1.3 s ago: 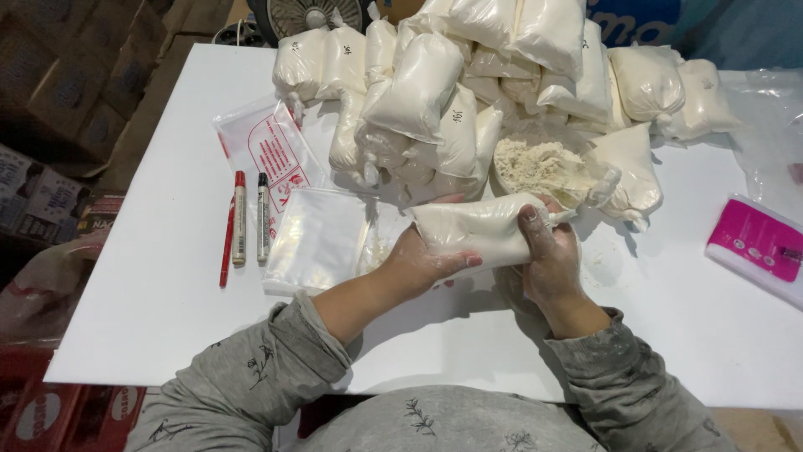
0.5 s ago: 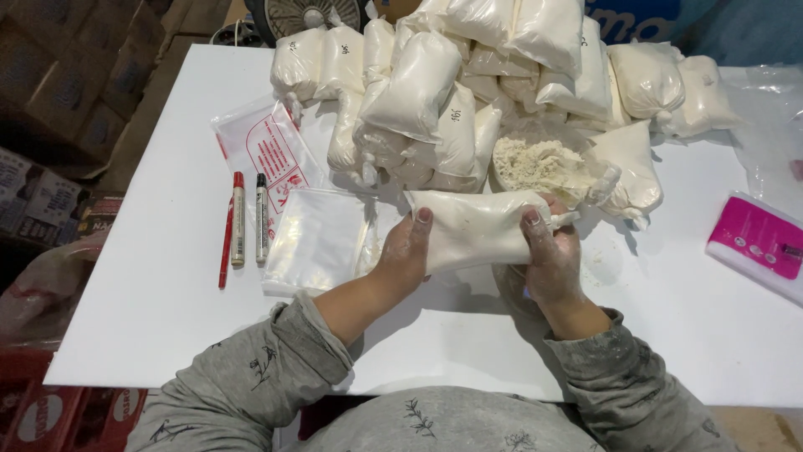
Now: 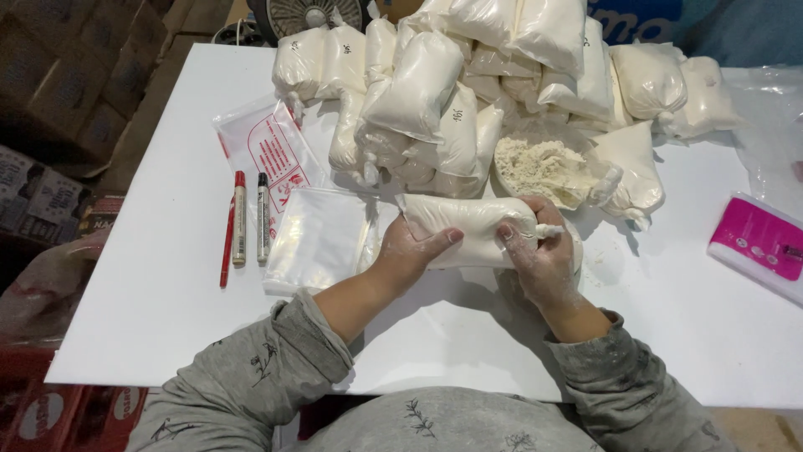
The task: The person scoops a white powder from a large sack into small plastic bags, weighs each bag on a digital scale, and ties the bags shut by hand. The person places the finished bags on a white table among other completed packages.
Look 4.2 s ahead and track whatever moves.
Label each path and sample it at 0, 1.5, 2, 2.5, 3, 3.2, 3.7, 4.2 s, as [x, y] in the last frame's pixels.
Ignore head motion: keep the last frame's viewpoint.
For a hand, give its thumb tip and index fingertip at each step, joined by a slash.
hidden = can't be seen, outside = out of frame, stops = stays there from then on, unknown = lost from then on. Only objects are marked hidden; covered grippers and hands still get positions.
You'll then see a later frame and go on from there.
filled bag of white powder: [472, 231] [552, 208] [540, 198] [485, 191] [495, 204] [495, 207] [500, 217] [502, 229]
small grey digital scale: [527, 279] [545, 271] [530, 264] [491, 266] [498, 283] stops
left hand: [468, 224]/[443, 214] [511, 165]/[510, 183] [494, 156]/[495, 184] [445, 145]/[449, 173] [456, 160]/[454, 182] [455, 166]/[452, 187] [446, 178]/[456, 202] [456, 185]/[452, 218]
right hand: [497, 221]/[507, 205] [491, 298]/[512, 260] [499, 281]/[525, 243] [453, 273]/[470, 244] [549, 219]/[534, 212] [542, 212]/[536, 221] [550, 192]/[543, 220] [546, 196]/[539, 215]

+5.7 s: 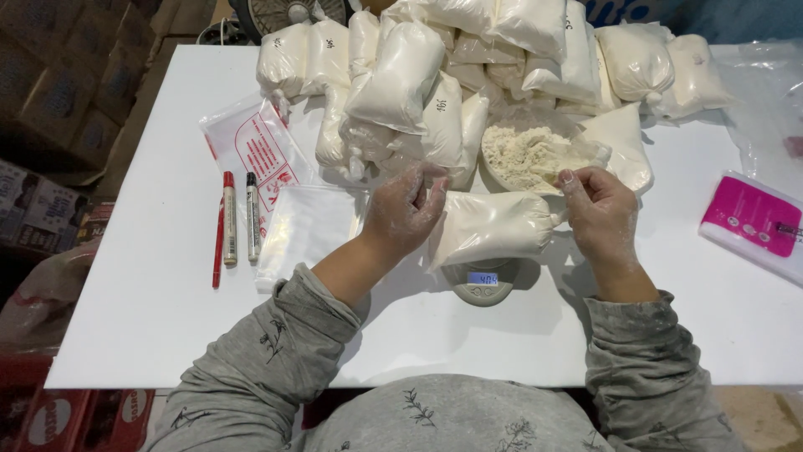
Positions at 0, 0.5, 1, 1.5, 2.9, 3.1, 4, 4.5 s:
filled bag of white powder: [492, 227] [497, 227] [501, 228] [543, 242] [700, 141] [721, 133] [657, 169] [657, 169]
left hand: [442, 185]/[441, 174] [485, 250]/[481, 191] [475, 269]/[484, 194] [490, 275]/[548, 220] [682, 197]/[688, 164] [672, 201]/[686, 171] [327, 276]/[326, 231] [326, 262]/[326, 261]
right hand: [569, 165]/[562, 177] [530, 193]/[538, 192] [524, 201]/[532, 210] [548, 248]/[529, 204] [684, 185]/[704, 141] [651, 188]/[673, 148] [361, 267]/[352, 247] [353, 284]/[344, 255]

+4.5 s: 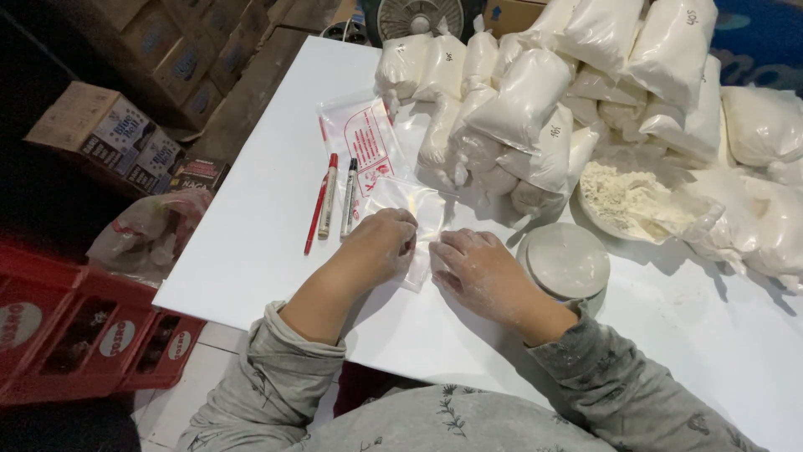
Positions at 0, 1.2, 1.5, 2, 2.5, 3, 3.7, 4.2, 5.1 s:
empty clear plastic bag: [404, 223] [394, 219] [405, 230] [440, 233] [469, 226] [515, 211] [493, 157] [446, 129] [440, 138]
left hand: [413, 253]/[413, 252] [436, 262]/[443, 225] [430, 261]/[427, 203] [428, 252]/[416, 190] [436, 239]/[418, 193] [467, 223]/[461, 161] [471, 162]/[473, 154] [410, 125]/[418, 123] [416, 123]/[410, 111]
right hand: [437, 278]/[435, 250] [448, 257]/[442, 247] [443, 260]/[436, 252] [489, 246]/[481, 240] [532, 232]/[520, 226] [602, 212]/[587, 204] [494, 247]/[535, 190] [449, 277]/[461, 244] [429, 331]/[424, 265]

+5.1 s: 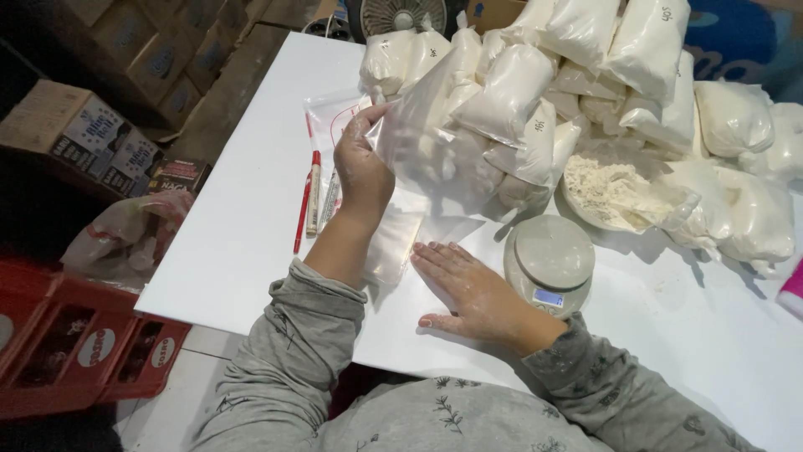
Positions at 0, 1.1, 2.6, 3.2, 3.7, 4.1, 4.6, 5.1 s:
empty clear plastic bag: [424, 132] [429, 153] [437, 194] [493, 192] [534, 211] [536, 224] [539, 234] [552, 226]
left hand: [400, 116]/[393, 105] [398, 129]/[387, 108] [428, 148]/[426, 141] [483, 150]/[476, 132] [549, 241]/[556, 220] [547, 244]/[539, 243] [520, 200]/[527, 204] [554, 256]/[570, 199]
right hand: [418, 324]/[411, 259] [407, 316]/[415, 251] [521, 263]/[534, 214] [551, 225]/[554, 228] [545, 229]/[556, 257] [540, 240]/[546, 253] [552, 228]/[559, 231] [562, 235]/[569, 231]

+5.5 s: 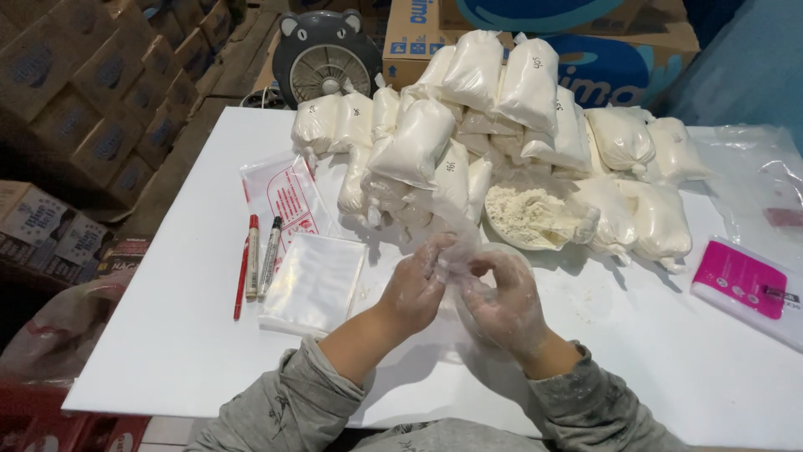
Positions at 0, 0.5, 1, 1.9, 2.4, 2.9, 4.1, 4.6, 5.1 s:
empty clear plastic bag: [457, 254] [456, 245] [470, 260] [465, 269] [451, 269] [466, 270] [459, 268] [476, 278] [476, 279]
left hand: [442, 263]/[453, 237] [455, 261]/[451, 233] [458, 266]/[451, 265] [466, 294]/[469, 298] [435, 254]/[434, 214] [450, 280]/[465, 250] [439, 268]/[441, 248] [458, 279]/[467, 245] [459, 274]/[471, 235]
right hand: [462, 278]/[471, 260] [497, 260]/[489, 253] [505, 272]/[493, 267] [492, 254]/[489, 246] [451, 295]/[446, 293] [486, 275]/[481, 266] [480, 265]/[482, 250] [488, 254]/[490, 243] [487, 259]/[493, 245]

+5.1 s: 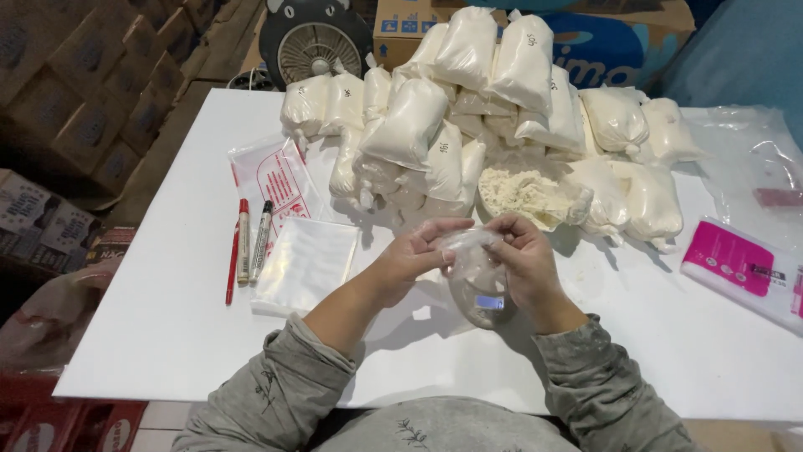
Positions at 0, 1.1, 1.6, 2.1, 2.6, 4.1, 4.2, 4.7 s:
empty clear plastic bag: [473, 261] [475, 258] [473, 254] [460, 257] [470, 247] [460, 246] [461, 253] [471, 245]
left hand: [456, 256]/[467, 217] [462, 262]/[474, 221] [453, 247]/[461, 213] [443, 249]/[453, 235] [442, 256]/[453, 233] [450, 254]/[437, 261] [443, 256]/[437, 257] [449, 255]/[462, 222]
right hand: [483, 240]/[489, 227] [483, 242]/[500, 241] [485, 240]/[495, 234] [459, 265]/[473, 232] [503, 243]/[493, 221] [463, 269]/[455, 258] [448, 289]/[441, 284] [440, 285]/[454, 267]

